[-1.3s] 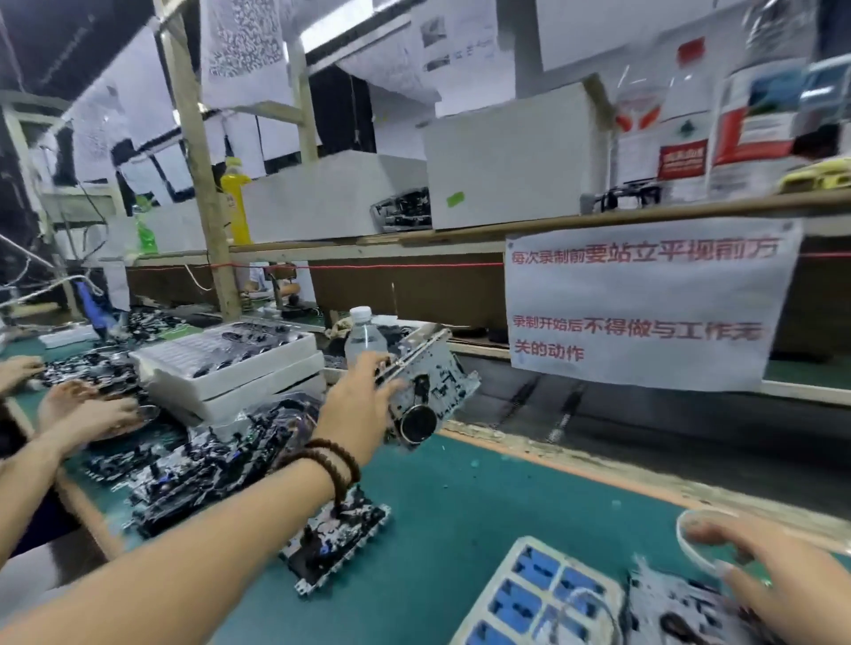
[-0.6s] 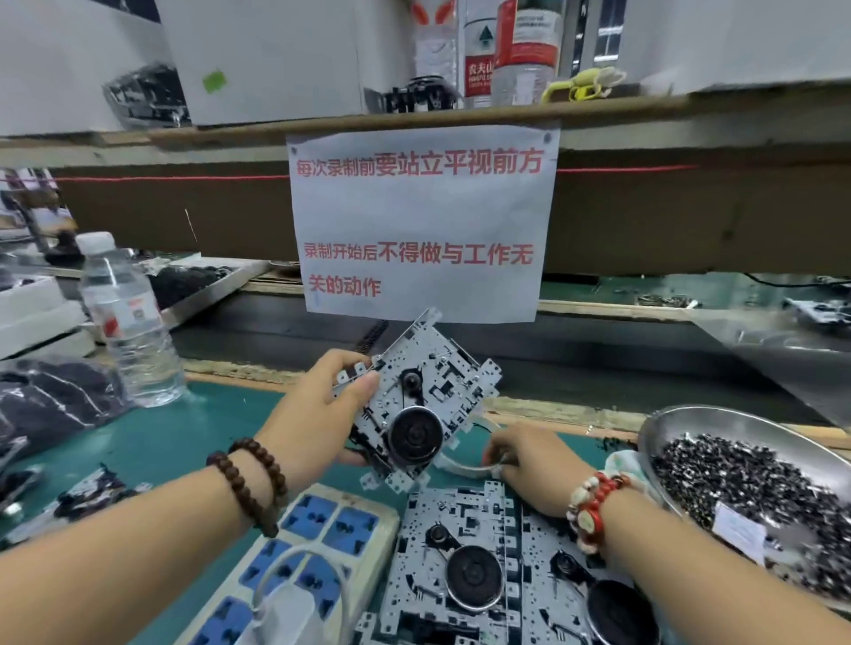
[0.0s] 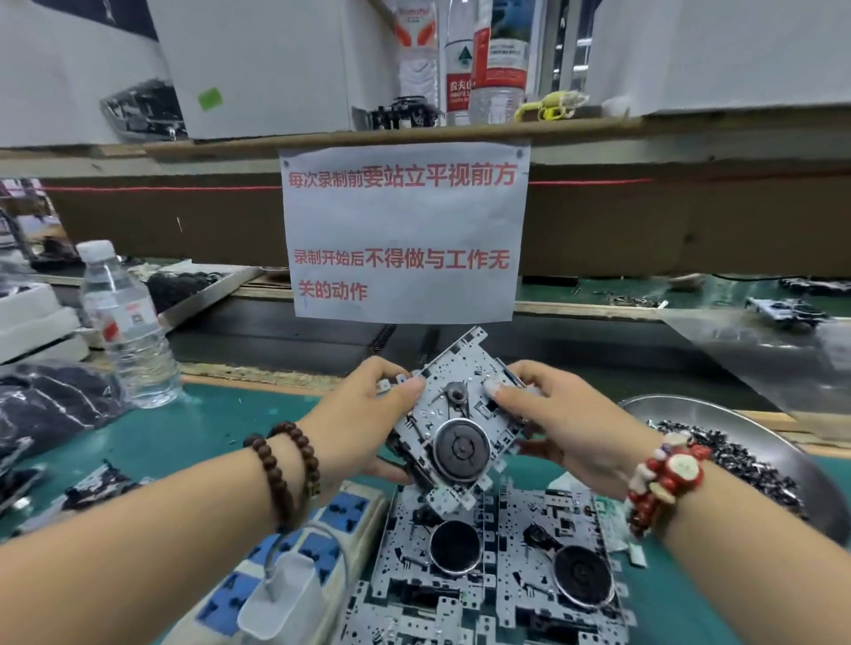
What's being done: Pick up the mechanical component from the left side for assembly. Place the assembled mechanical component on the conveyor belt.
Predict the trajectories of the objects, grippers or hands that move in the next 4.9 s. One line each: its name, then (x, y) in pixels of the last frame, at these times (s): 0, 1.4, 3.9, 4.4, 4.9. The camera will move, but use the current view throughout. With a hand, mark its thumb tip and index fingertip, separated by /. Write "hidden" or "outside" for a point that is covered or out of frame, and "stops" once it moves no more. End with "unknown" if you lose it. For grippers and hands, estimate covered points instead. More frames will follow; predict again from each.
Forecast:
metal cassette mechanism with black flywheel: (456, 419) (501, 498) (461, 494) hidden hidden
left hand: (424, 370)/(425, 380) (438, 451)/(430, 471) (482, 484)/(486, 437) unknown
right hand: (476, 388)/(479, 394) (538, 459)/(529, 453) (559, 483)/(549, 458) unknown

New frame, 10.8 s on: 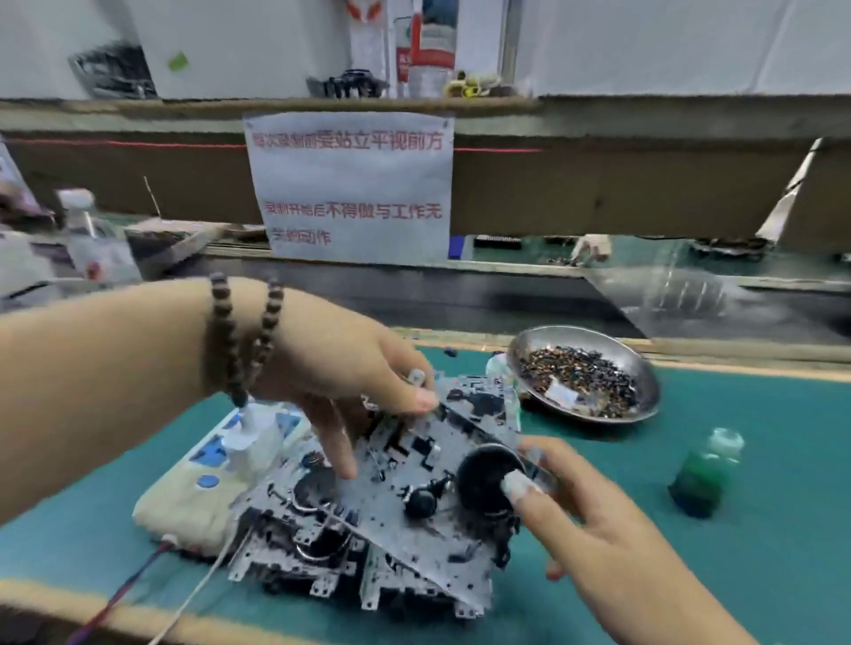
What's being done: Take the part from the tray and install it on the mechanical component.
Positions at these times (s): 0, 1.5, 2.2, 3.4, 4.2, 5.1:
metal cassette mechanism with black flywheel: (428, 499) (434, 511) (491, 512) (686, 551) (670, 514) (684, 537)
green oil bottle with needle tip: (705, 476) (705, 476) (705, 476) (730, 447) (755, 430) (755, 430)
tiny metal part: hidden hidden hidden hidden (590, 397) (642, 399)
left hand: (434, 409)/(414, 426) (435, 444)/(434, 417) (469, 510)/(445, 500) (670, 491)/(656, 438) (720, 561)/(711, 514) (676, 455)/(670, 410)
right hand: (496, 475)/(481, 447) (475, 482)/(491, 495) (516, 493)/(541, 481) (684, 449)/(708, 440) (597, 395)/(583, 389) (631, 403)/(642, 402)

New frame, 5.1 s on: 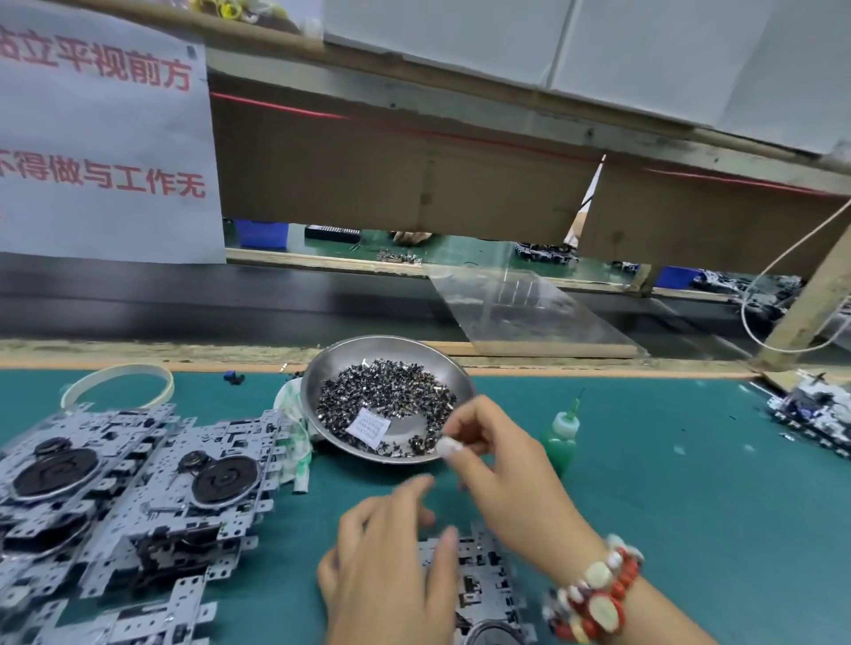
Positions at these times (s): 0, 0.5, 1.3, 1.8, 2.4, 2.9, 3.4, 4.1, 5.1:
tiny metal part: (443, 438) (485, 508) (503, 508) (491, 523) (481, 532) (473, 542) (472, 541) (475, 545) (481, 547)
left hand: (469, 523)/(466, 458) (486, 495)/(490, 508) (465, 525)/(479, 533) (454, 516)/(466, 532) (482, 515)/(481, 537) (460, 511)/(464, 538) (465, 517)/(467, 542) (471, 526)/(469, 551) (471, 540)/(492, 546)
right hand: (433, 441)/(440, 445) (471, 512)/(477, 517) (502, 510)/(496, 506) (490, 526)/(487, 512) (478, 540)/(482, 536) (471, 547)/(473, 556) (470, 547)/(471, 547) (475, 549)/(473, 548) (473, 548)/(481, 537)

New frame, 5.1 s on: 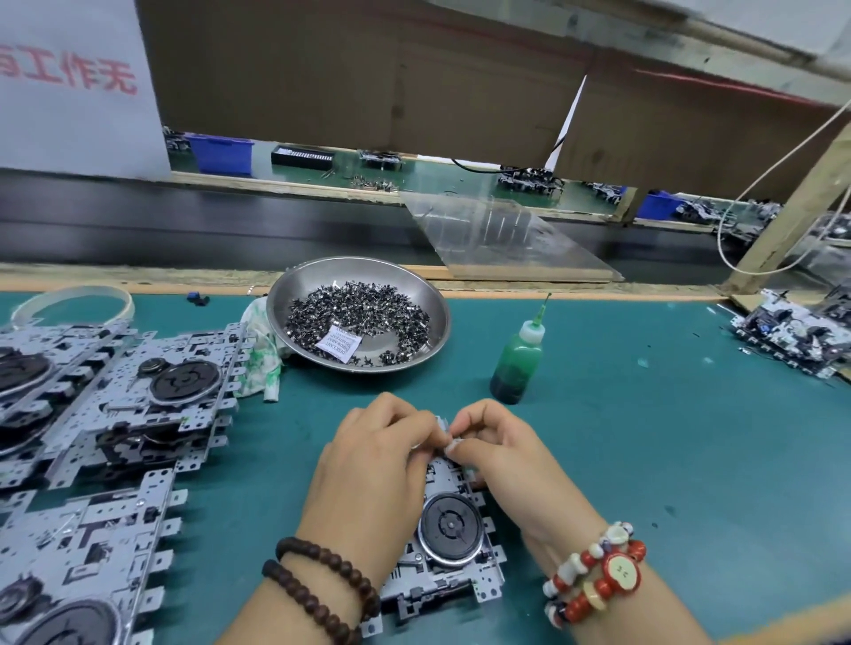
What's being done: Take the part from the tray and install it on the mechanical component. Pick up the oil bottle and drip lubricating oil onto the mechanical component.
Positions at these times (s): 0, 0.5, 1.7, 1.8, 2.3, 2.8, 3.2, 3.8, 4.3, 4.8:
green oil bottle with needle tip: (517, 364) (517, 364) (553, 394) (564, 386) (567, 390) (564, 389) (545, 381) (542, 379) (564, 397) (552, 401)
white cloth with green stains: (261, 351) (261, 351) (261, 351) (261, 351) (261, 351) (280, 353) (369, 386) (380, 392) (357, 391) (349, 390)
left hand: (435, 434)/(455, 438) (434, 431)/(455, 444) (394, 406)/(408, 418) (395, 409)/(406, 421) (331, 387)/(333, 373) (340, 372)/(318, 363) (416, 387)/(435, 374) (405, 402)/(426, 356) (366, 378)/(374, 361) (350, 377)/(340, 350)
right hand: (439, 444)/(445, 432) (473, 444)/(478, 452) (573, 382)/(558, 363) (589, 381)/(574, 369) (607, 355)/(543, 364) (575, 372)/(547, 367) (560, 375)/(515, 359) (544, 380)/(534, 369) (534, 410)/(532, 388) (551, 408)/(520, 388)

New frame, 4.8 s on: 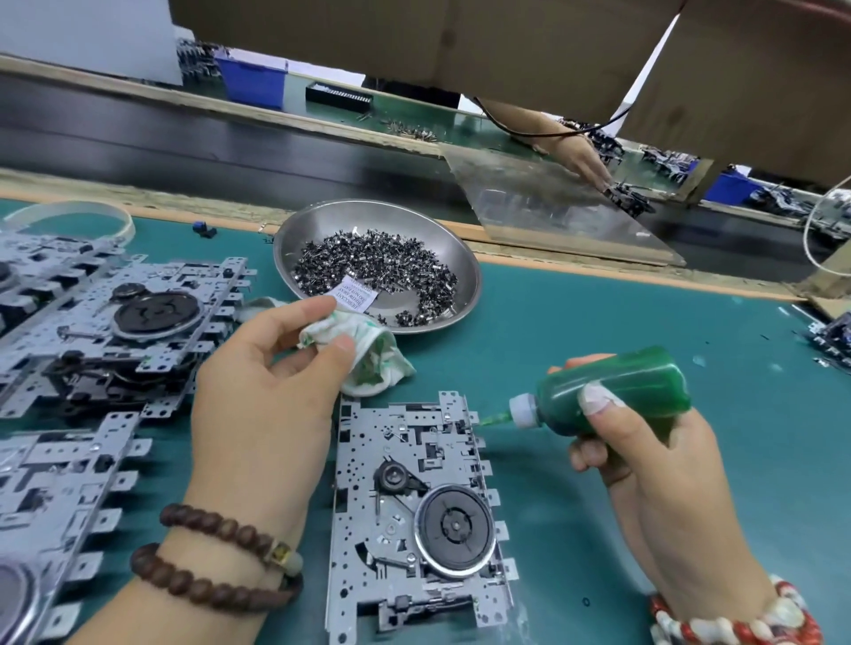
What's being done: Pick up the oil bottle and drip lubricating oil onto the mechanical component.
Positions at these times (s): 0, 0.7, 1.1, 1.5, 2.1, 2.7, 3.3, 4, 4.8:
left hand: (355, 333)/(346, 298) (343, 335)/(332, 288) (341, 337)/(333, 291) (336, 338)/(331, 293) (334, 339)/(331, 294) (339, 347)/(348, 305) stops
right hand: (613, 404)/(564, 371) (606, 398)/(563, 383) (604, 397)/(566, 381) (605, 399)/(567, 382) (608, 396)/(575, 381) (603, 393)/(573, 382) (606, 395)/(572, 384) (593, 389)/(569, 383) (580, 394)/(574, 392)

